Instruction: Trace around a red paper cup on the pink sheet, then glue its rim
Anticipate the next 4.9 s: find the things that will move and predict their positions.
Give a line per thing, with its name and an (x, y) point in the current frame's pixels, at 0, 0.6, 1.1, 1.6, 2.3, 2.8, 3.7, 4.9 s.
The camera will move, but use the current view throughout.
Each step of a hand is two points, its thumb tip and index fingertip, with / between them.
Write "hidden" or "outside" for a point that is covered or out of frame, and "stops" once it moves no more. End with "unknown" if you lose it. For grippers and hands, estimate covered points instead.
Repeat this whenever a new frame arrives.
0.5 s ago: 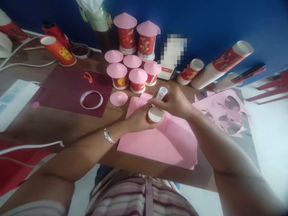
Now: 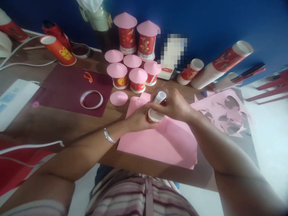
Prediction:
white glue bottle: (159, 98) (174, 86) (186, 113) (185, 116) (176, 117) (166, 126) (165, 125) (188, 99)
short red paper cup: (155, 117) (156, 115) (155, 115) (155, 115) (159, 112) stops
left hand: (159, 121)/(164, 112) (158, 122)/(157, 112) (158, 123)/(156, 110) (158, 124)/(156, 109) (169, 131)/(164, 101) (171, 132)/(167, 124) (170, 132)/(164, 124) (152, 111)/(155, 91)
right hand: (146, 104)/(154, 103) (157, 89)/(162, 92) (169, 111)/(174, 113) (170, 114)/(176, 115) (184, 117)/(177, 118) (181, 123)/(170, 120) (176, 131)/(177, 125) (189, 109)/(194, 105)

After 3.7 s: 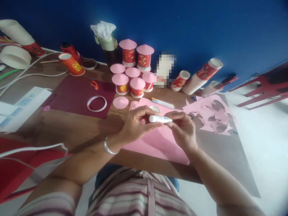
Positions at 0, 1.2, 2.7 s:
white glue bottle: (160, 119) (177, 99) (160, 102)
left hand: (164, 124)/(159, 118) (149, 109)/(151, 93) (157, 102)/(156, 97)
right hand: (168, 123)/(170, 120) (178, 107)/(182, 104) (164, 106)/(163, 105)

